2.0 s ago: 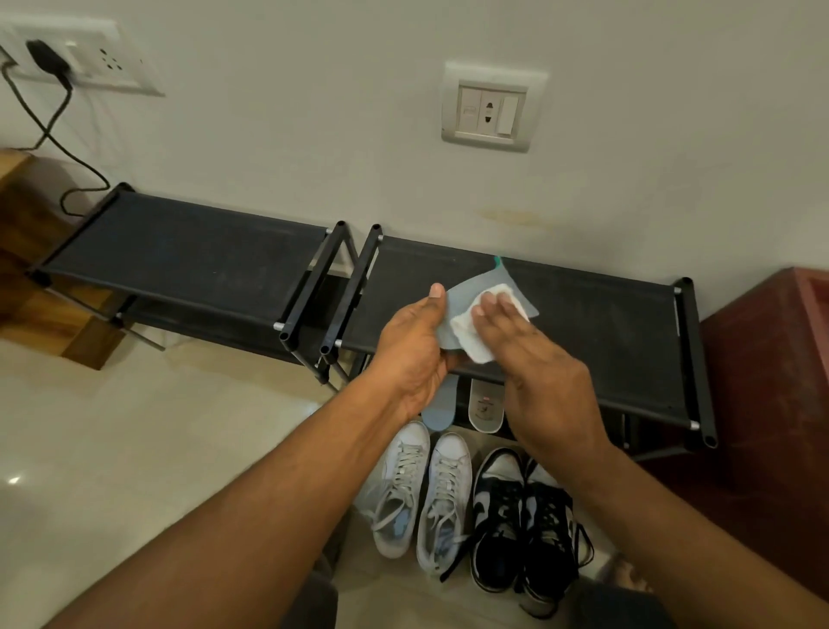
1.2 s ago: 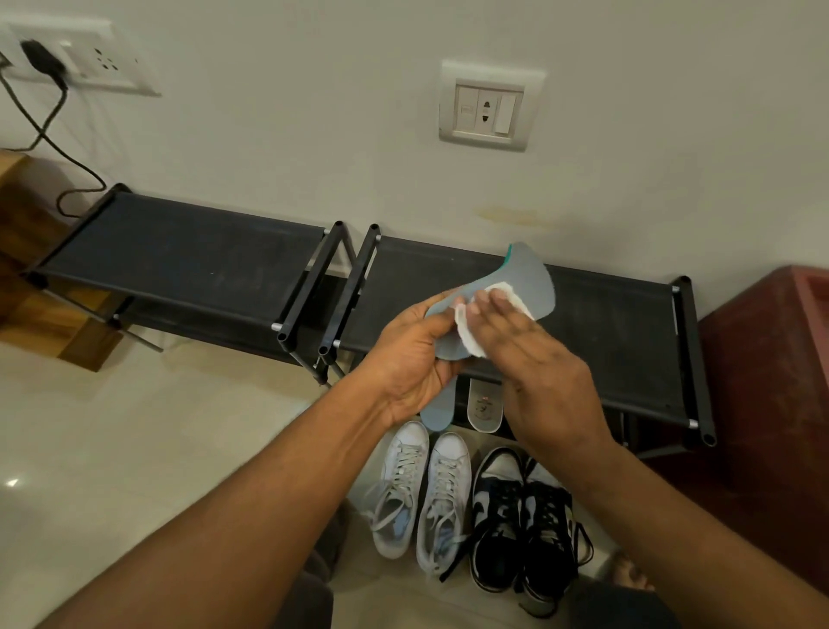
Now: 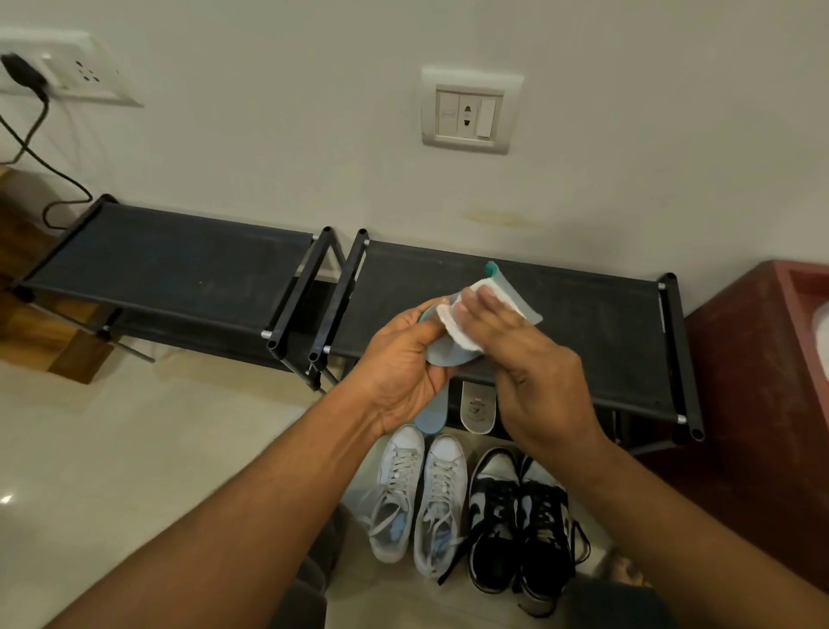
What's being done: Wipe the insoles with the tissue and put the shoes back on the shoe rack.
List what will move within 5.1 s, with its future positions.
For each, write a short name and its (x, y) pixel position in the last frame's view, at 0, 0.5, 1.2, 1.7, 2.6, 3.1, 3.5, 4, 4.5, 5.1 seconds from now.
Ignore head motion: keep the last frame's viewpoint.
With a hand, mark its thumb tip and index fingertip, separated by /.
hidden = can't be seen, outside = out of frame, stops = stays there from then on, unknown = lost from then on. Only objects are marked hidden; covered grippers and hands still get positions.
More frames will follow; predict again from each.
light blue insole: (486, 301) (494, 300) (492, 306) (476, 341) (461, 334) (460, 319) (486, 306) (474, 360) (459, 347) (458, 342)
white tissue: (473, 314) (468, 318) (469, 332) (483, 316) (491, 316) (473, 328) (490, 318) (496, 327) (490, 317) (472, 339)
left hand: (451, 313)/(475, 304) (458, 313)/(482, 307) (444, 289)/(488, 309) (462, 312)/(494, 310) (455, 330)/(484, 305) (447, 324)/(476, 299) (450, 328)/(480, 307) (461, 347)/(492, 335) (457, 336)/(483, 314) (466, 343)/(493, 325)
right hand: (503, 345)/(476, 300) (494, 349)/(466, 303) (499, 349)/(467, 313) (497, 343)/(483, 292) (511, 343)/(498, 296) (512, 357)/(475, 318) (524, 347)/(485, 305) (524, 346)/(494, 307) (524, 347)/(496, 302) (504, 364)/(472, 323)

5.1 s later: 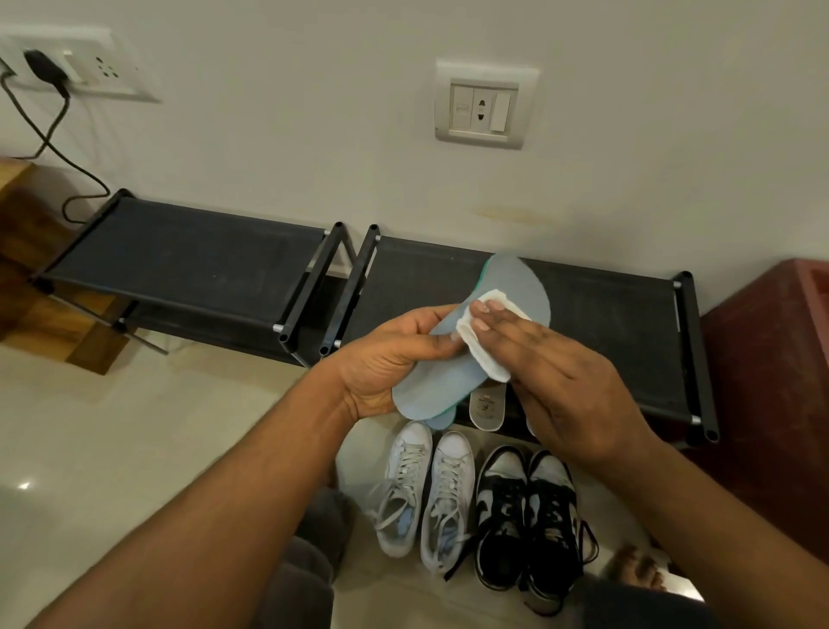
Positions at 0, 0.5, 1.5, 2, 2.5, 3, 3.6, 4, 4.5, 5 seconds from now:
light blue insole: (469, 337) (469, 340) (476, 317) (473, 334) (471, 337) (471, 347) (469, 350) (468, 348) (457, 369) (453, 376)
white tissue: (483, 335) (486, 334) (479, 343) (486, 333) (480, 329) (479, 327) (504, 299) (476, 322) (479, 314) (488, 308)
left hand: (478, 338)/(504, 321) (470, 352)/(488, 334) (470, 353)/(493, 313) (473, 356)/(496, 326) (478, 359)/(498, 329) (480, 364)/(501, 320) (473, 364)/(498, 323) (472, 365)/(498, 326) (475, 373)/(494, 314) (480, 368)/(497, 332)
right hand: (516, 360)/(484, 319) (506, 359)/(493, 311) (520, 361)/(483, 324) (502, 364)/(486, 316) (487, 375)/(483, 309) (479, 384)/(483, 304) (490, 362)/(510, 281) (473, 394)/(482, 301) (475, 385)/(488, 295) (475, 385)/(488, 293)

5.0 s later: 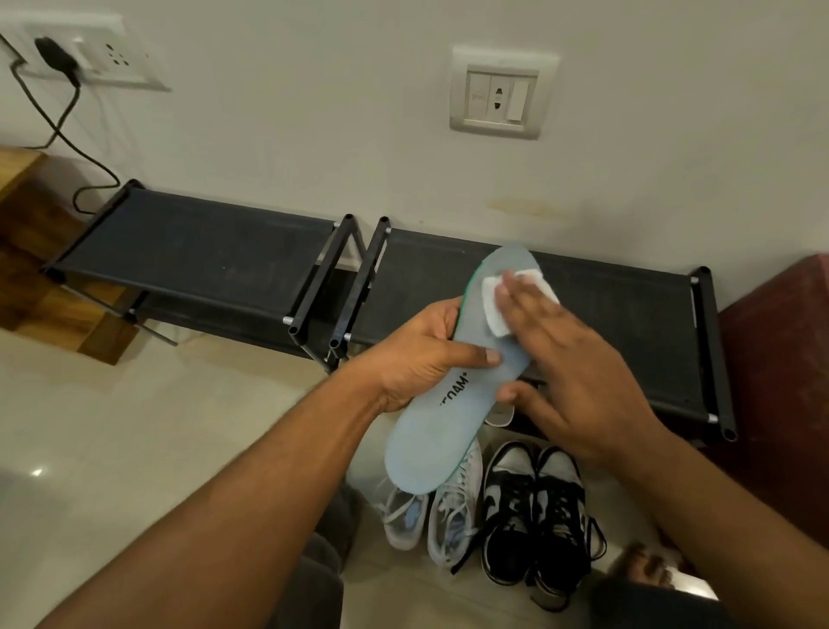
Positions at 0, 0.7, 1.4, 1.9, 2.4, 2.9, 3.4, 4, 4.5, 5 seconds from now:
light blue insole: (469, 370) (472, 379) (476, 391) (473, 397) (475, 397) (480, 396) (485, 397) (492, 359) (489, 336) (458, 309)
white tissue: (506, 301) (492, 308) (533, 277) (531, 277) (527, 293) (544, 290) (512, 312) (520, 312) (473, 339) (451, 349)
left hand: (497, 362)/(514, 326) (496, 374)/(515, 346) (510, 379)/(527, 311) (508, 390)/(532, 306) (506, 387)/(530, 302) (510, 390)/(531, 297) (510, 378)/(531, 343) (486, 324)/(513, 297) (472, 303)/(493, 285) (443, 273)/(466, 267)
right hand: (493, 379)/(506, 286) (475, 412)/(484, 302) (505, 353)/(530, 265) (517, 350)/(535, 264) (531, 326)/(533, 268) (559, 306)/(562, 282) (550, 324)/(532, 312) (546, 331)/(529, 313) (496, 354)/(479, 339) (491, 359)/(474, 352)

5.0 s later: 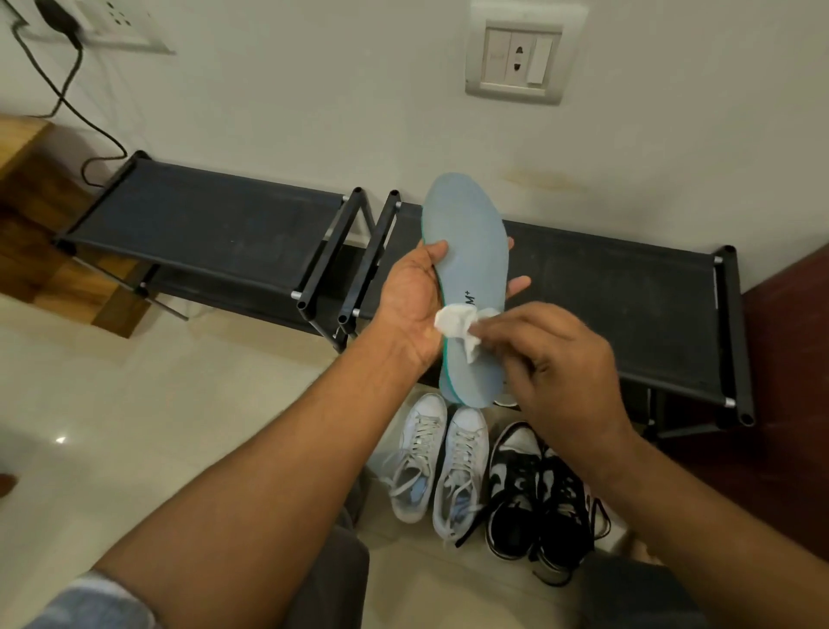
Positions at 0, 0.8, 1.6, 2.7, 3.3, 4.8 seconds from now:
light blue insole: (470, 285) (521, 280) (471, 262) (498, 282) (512, 315) (449, 290)
white tissue: (462, 326) (507, 303) (479, 334) (509, 301) (536, 291) (507, 330)
left hand: (455, 247)/(479, 242) (492, 263)/(518, 268) (444, 246)/(467, 243) (480, 264)/(510, 259) (501, 294)/(524, 295) (433, 276)/(449, 270)
right hand: (504, 336)/(486, 328) (523, 321)/(510, 305) (500, 364)/(488, 345) (524, 325)/(516, 306) (554, 309)/(543, 296) (518, 325)/(511, 288)

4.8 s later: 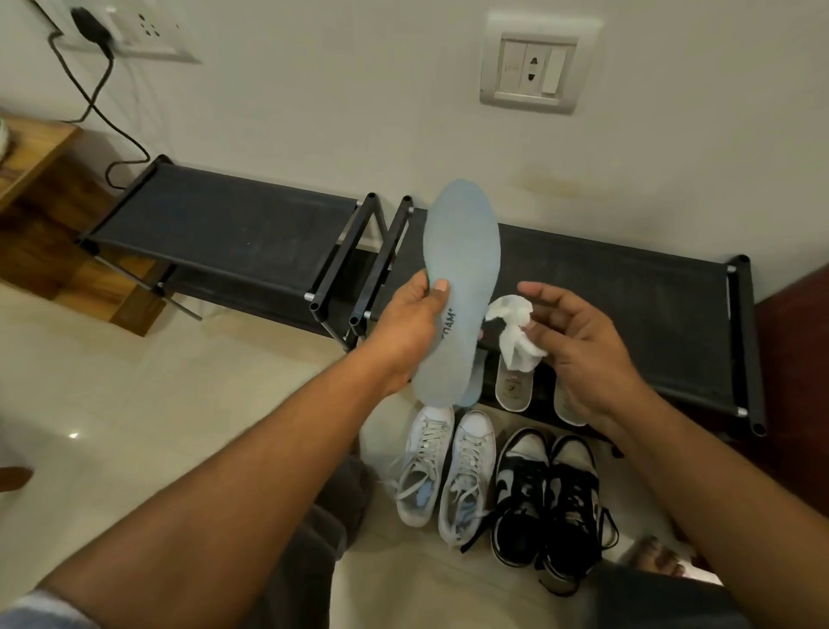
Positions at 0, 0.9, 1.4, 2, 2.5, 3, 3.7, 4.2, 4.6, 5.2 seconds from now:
light blue insole: (459, 292) (408, 408) (412, 401) (412, 367) (419, 356) (421, 351) stops
light blue insole: (474, 380) (474, 380) (474, 380) (474, 380) (474, 380) (474, 380) (474, 380) (474, 380) (474, 380) (465, 366)
white tissue: (516, 332) (436, 440) (438, 423) (433, 387) (431, 404) (426, 398) (429, 395) (444, 402) (477, 400) (479, 411)
left hand: (444, 278)/(459, 273) (401, 412)/(395, 404) (390, 456)/(393, 444) (394, 395)/(391, 383) (411, 374)/(406, 375) (410, 365)/(405, 366) (414, 362)/(410, 367) (415, 360)/(412, 369) (449, 409)/(458, 408) (460, 393)/(461, 397)
right hand: (526, 328)/(520, 291) (415, 422)/(413, 421) (420, 409)/(426, 410) (424, 373)/(425, 377) (421, 387)/(426, 397) (420, 382)/(423, 392) (429, 380)/(433, 393) (437, 392)/(440, 409) (465, 378)/(474, 390) (470, 390)/(488, 399)

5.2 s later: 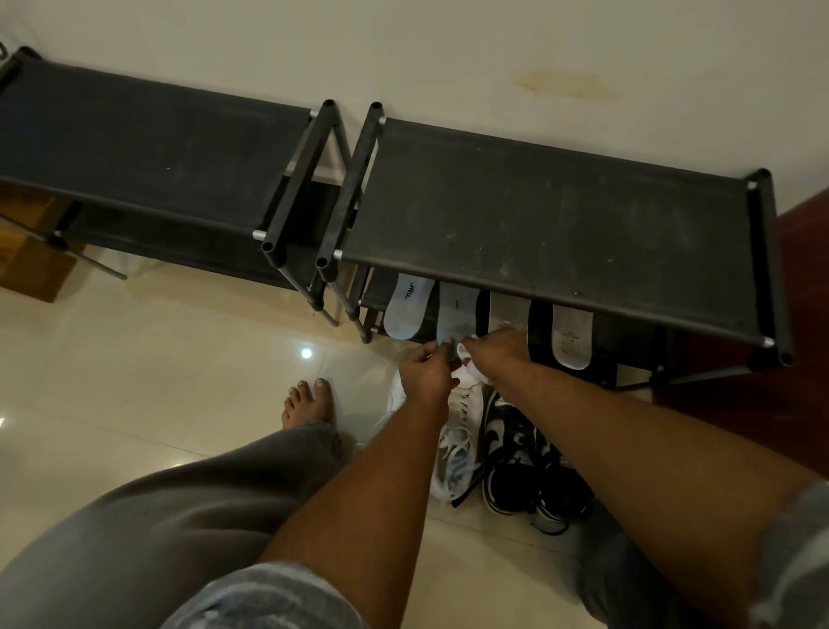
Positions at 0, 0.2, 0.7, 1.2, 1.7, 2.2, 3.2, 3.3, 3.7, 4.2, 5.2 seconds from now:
light blue insole: (457, 313) (455, 315) (464, 372) (533, 287) (523, 219) (532, 228) (494, 186) (495, 165) (472, 181) (475, 181) (480, 179)
white tissue: (470, 362) (471, 364) (502, 417) (632, 455) (603, 238) (558, 240) (501, 234) (482, 253) (493, 240) (499, 234) (486, 254)
left hand: (450, 344)/(450, 349) (447, 351)/(449, 350) (459, 360)/(463, 371) (550, 322)/(557, 306) (522, 236)/(531, 221) (530, 253)/(547, 233) (467, 212)/(493, 211) (462, 209)/(490, 208) (449, 202)/(472, 198) (450, 200)/(478, 195) (456, 200)/(483, 196)
right hand: (460, 340)/(479, 348) (458, 351)/(475, 352) (474, 391)/(486, 407) (577, 401)/(565, 412) (600, 235)/(607, 180) (582, 238)/(580, 212) (529, 270)/(518, 243) (500, 301)/(484, 276) (518, 283)/(503, 257) (525, 273)/(510, 249) (508, 291)/(493, 269)

